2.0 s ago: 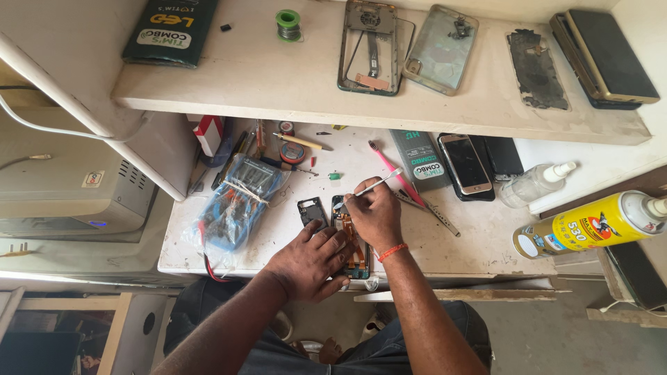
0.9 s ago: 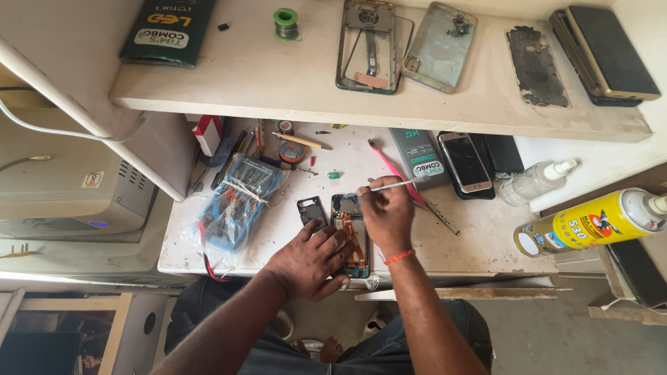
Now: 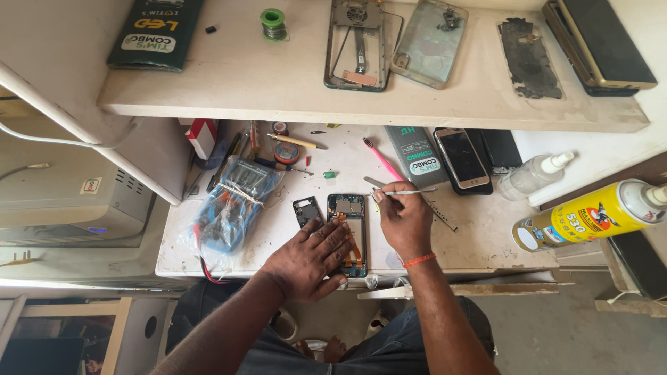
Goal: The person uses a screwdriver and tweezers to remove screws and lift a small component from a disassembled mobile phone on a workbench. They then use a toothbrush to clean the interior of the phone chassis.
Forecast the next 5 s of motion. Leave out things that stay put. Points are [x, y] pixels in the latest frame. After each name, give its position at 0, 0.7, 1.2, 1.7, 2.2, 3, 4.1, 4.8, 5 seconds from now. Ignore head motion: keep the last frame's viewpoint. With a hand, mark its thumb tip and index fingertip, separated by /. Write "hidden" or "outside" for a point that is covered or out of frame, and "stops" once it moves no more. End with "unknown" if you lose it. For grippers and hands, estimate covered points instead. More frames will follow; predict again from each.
silver metal tweezers: [404, 193] [390, 187] [397, 172] [388, 179] [369, 181] [363, 188] [368, 163] [395, 175] [391, 186]
right hand: [377, 194]/[384, 192] [366, 192]/[371, 190] [373, 185]/[381, 183] [367, 190]/[372, 186] [351, 190]/[354, 187] [347, 192]/[352, 191] [355, 175]/[359, 169] [366, 191]/[375, 187] [368, 198]/[379, 196]

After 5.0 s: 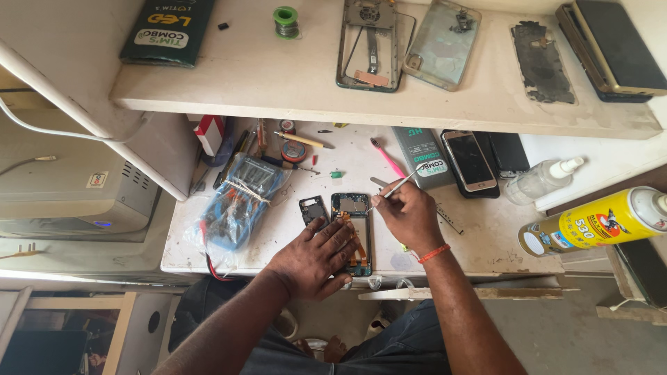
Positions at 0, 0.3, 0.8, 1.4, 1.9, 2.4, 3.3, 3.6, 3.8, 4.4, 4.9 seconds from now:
silver metal tweezers: [396, 187] [382, 186] [382, 181] [378, 218] [385, 259] [392, 210] [367, 185] [399, 205] [402, 206] [360, 251] [359, 261]
small phone circuit board: [352, 204] [352, 204] [352, 204] [352, 204] [352, 204] [352, 204] [353, 201] [372, 199] [376, 205] [355, 234] [354, 242]
left hand: [347, 278]/[354, 240] [347, 280]/[354, 241] [347, 280]/[354, 241] [348, 280]/[354, 242] [349, 280]/[356, 239] [349, 279]/[355, 240] [349, 279]/[356, 241] [348, 278]/[354, 239] [347, 277]/[355, 239] [347, 257]/[331, 222] [349, 258]/[334, 216]
right hand: [373, 199]/[383, 197] [361, 200]/[370, 197] [359, 199]/[369, 198] [358, 215]/[364, 212] [364, 237]/[367, 230] [401, 202]/[392, 194] [366, 201]/[373, 197] [383, 210]/[388, 207] [385, 219]/[390, 216] [372, 246]/[370, 238] [370, 251]/[372, 248]

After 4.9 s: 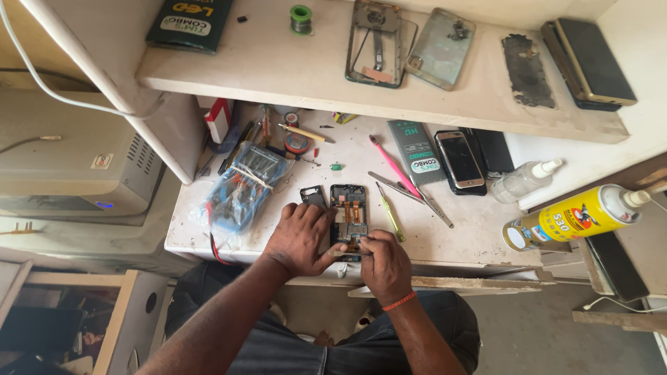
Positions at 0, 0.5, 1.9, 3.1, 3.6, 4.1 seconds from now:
right hand: [364, 244]/[366, 240] [364, 245]/[367, 240] [386, 236]/[384, 229] unknown

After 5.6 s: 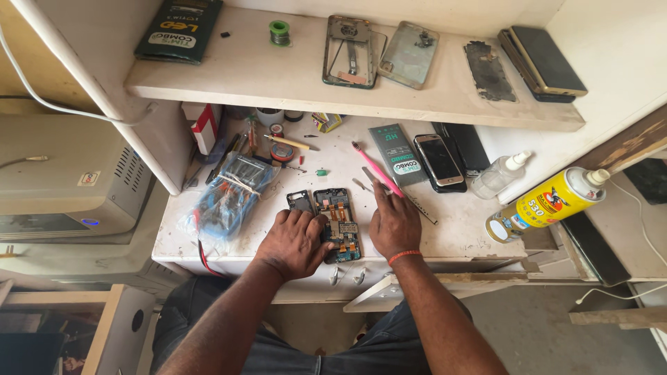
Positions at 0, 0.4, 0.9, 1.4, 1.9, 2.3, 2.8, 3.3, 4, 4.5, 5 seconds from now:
small phone circuit board: [343, 229] [343, 229] [343, 229] [343, 229] [343, 229] [343, 229] [343, 229] [340, 227] [348, 204] stops
left hand: [331, 245]/[320, 220] [332, 245]/[321, 219] [332, 244]/[320, 220] [331, 245]/[320, 221] [330, 245]/[319, 221] [328, 245]/[319, 221] [326, 240]/[319, 220] [331, 243]/[323, 204] stops
right hand: [382, 211]/[377, 181] [381, 208]/[377, 196] [377, 208]/[378, 203] [378, 209]/[380, 204] [376, 210]/[379, 206] [377, 211]/[378, 204] [368, 236]/[363, 213] [355, 222]/[359, 222] [368, 206]/[364, 209] stops

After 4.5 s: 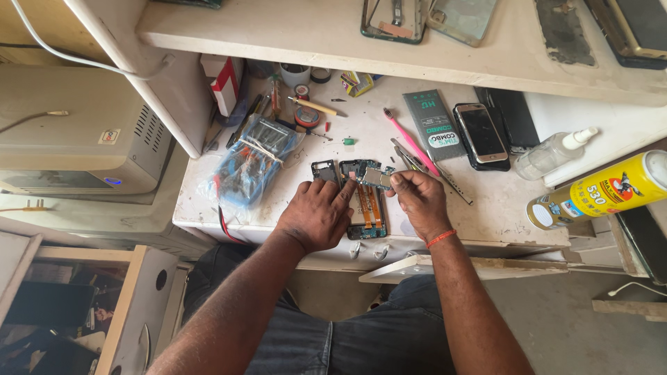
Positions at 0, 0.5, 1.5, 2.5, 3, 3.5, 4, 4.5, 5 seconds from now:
left hand: [348, 214]/[351, 175] [348, 214]/[351, 173] [348, 214]/[349, 175] [349, 214]/[349, 173] [348, 215]/[349, 173] [348, 215]/[350, 173] [348, 215]/[345, 173] [349, 216]/[346, 184] [349, 216]/[345, 187]
right hand: [393, 178]/[390, 182] [393, 179]/[389, 182] [392, 181]/[388, 182] [392, 181]/[389, 183] [390, 182]/[388, 183] [390, 183]/[388, 182] [383, 193]/[382, 183] [387, 198]/[385, 183] [388, 201]/[384, 184]

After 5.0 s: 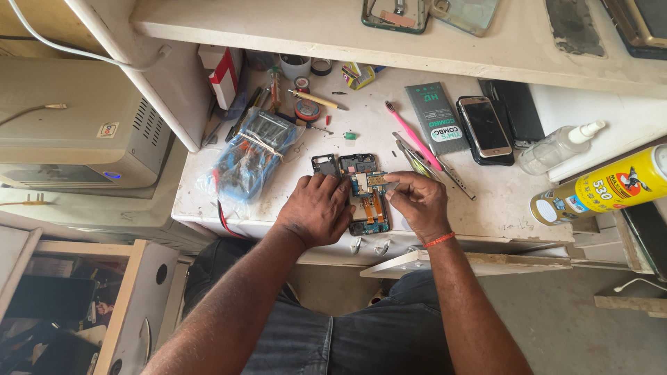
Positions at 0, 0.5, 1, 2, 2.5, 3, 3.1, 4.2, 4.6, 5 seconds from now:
right hand: [390, 195]/[386, 179] [389, 196]/[387, 179] [385, 193]/[387, 177] [393, 193]/[388, 174] [393, 195]/[387, 175] [388, 193]/[387, 177] [387, 192]/[387, 177] [389, 183]/[390, 181] stops

